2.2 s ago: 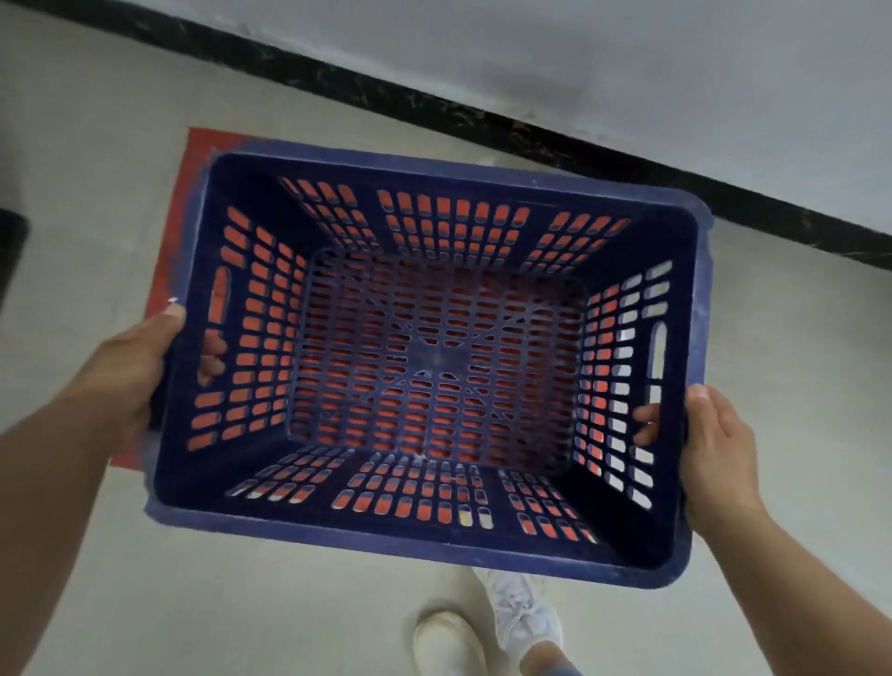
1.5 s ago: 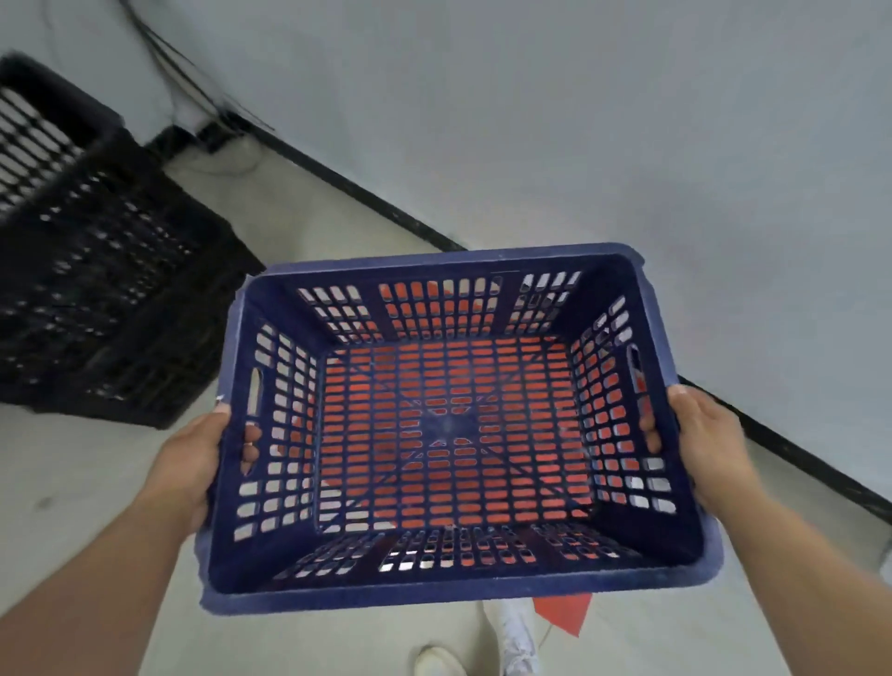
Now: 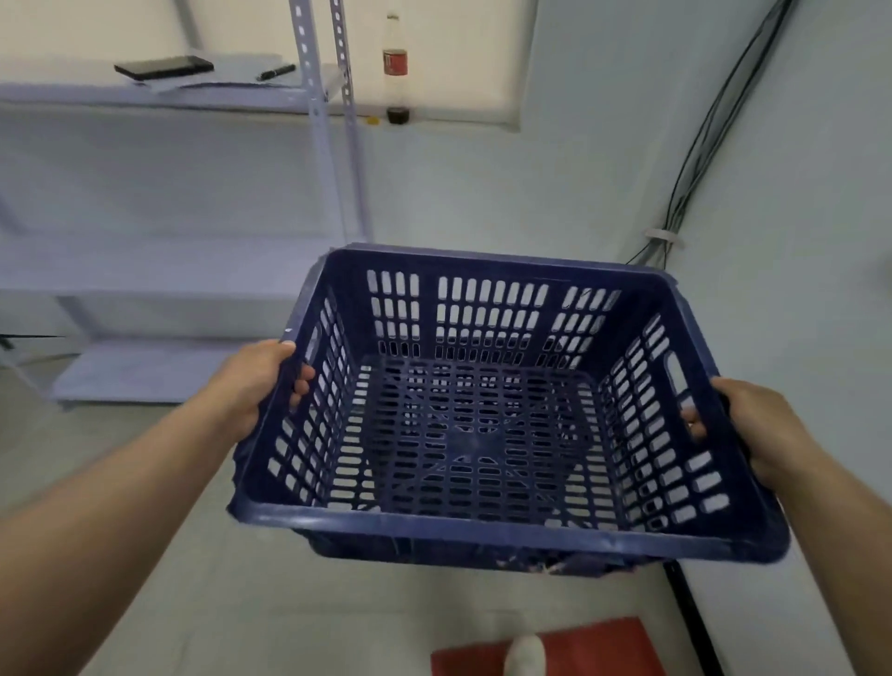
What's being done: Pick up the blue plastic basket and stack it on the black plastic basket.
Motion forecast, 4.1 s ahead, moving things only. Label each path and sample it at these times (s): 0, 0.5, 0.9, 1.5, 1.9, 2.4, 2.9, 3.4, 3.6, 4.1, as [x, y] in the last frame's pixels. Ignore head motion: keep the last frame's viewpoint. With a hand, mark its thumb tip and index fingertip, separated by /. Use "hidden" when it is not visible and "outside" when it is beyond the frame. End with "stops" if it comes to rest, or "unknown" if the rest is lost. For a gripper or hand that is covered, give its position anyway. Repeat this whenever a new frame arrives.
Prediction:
dark blue plastic basket: [495, 418] [510, 319] [486, 330] [485, 350] stops
left hand: [290, 344]/[311, 360] [364, 262]/[380, 277] [356, 274]/[368, 282] [365, 294]/[375, 301] [367, 290]/[377, 301] [368, 284]/[378, 296] [366, 294]/[378, 308] [371, 287]/[380, 301] [367, 293]/[377, 308] [368, 293]/[377, 309]
right hand: [708, 385]/[683, 396] [656, 263]/[643, 276] [618, 277]/[607, 287] [607, 296]/[599, 309] stops

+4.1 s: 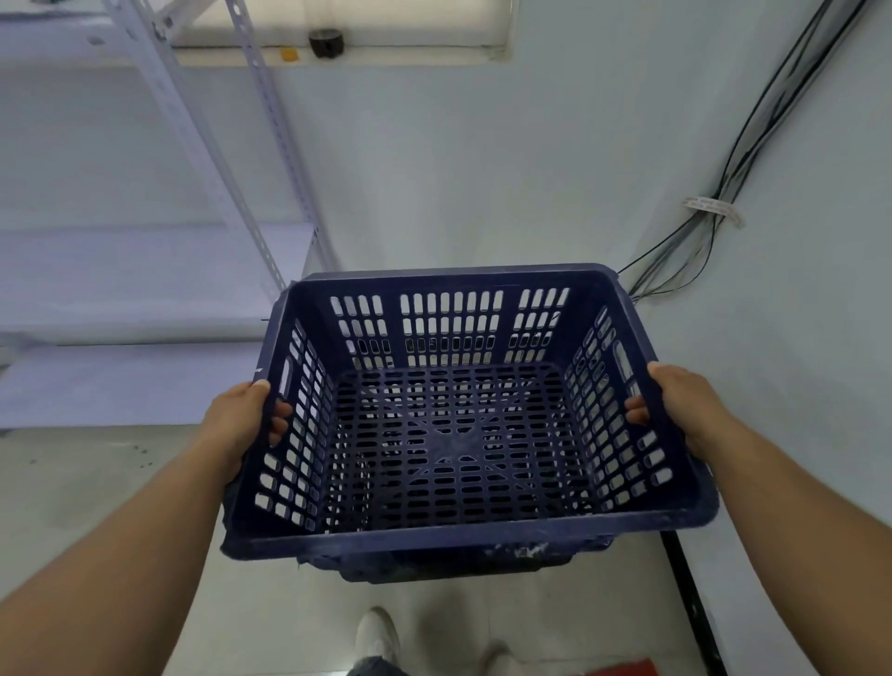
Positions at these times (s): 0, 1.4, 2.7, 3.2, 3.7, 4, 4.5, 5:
dark blue plastic basket: [463, 418] [460, 408] [450, 412] [440, 420] [442, 432] [443, 435] [452, 436] [452, 436]
left hand: [265, 383]/[285, 400] [277, 543]/[276, 533] [308, 551]/[310, 519] [303, 554]/[306, 524] [304, 548]/[305, 518] [303, 548]/[304, 518] [290, 540]/[280, 521] [175, 469]/[194, 457]
right hand: [652, 364]/[637, 376] [649, 526]/[632, 525] [607, 539]/[603, 537] [603, 538]/[599, 530] [603, 545]/[598, 537] [600, 547]/[593, 538] [606, 536]/[608, 534] [740, 481]/[706, 473]

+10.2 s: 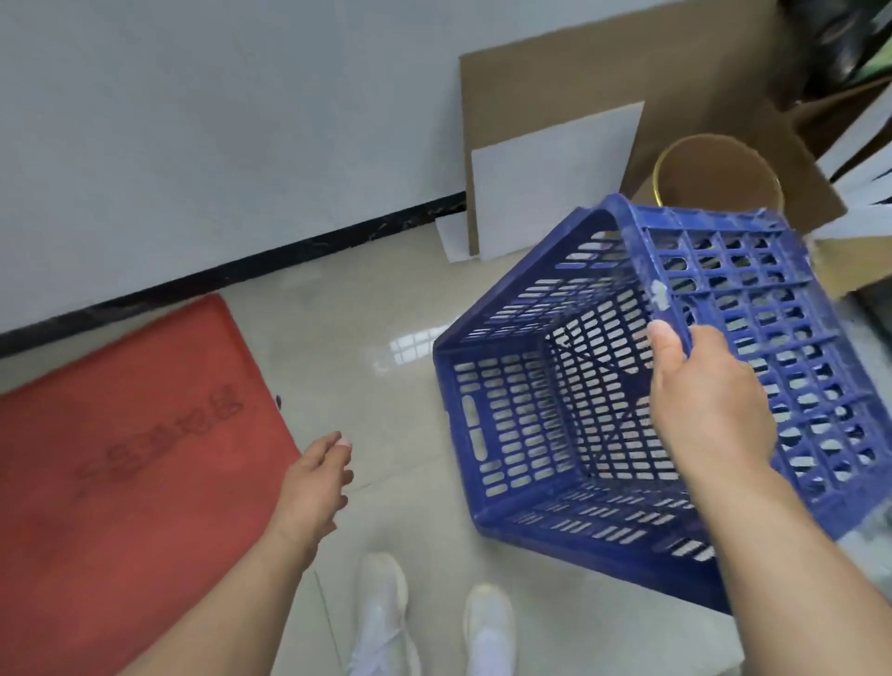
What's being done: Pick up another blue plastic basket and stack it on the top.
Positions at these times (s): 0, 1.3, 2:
blue plastic basket with white marks: [655, 404] [138, 464] [139, 477]
left hand: [345, 441]/[343, 429] outside outside
right hand: [663, 317]/[684, 338] [121, 378]/[131, 394] [126, 419]/[136, 437]

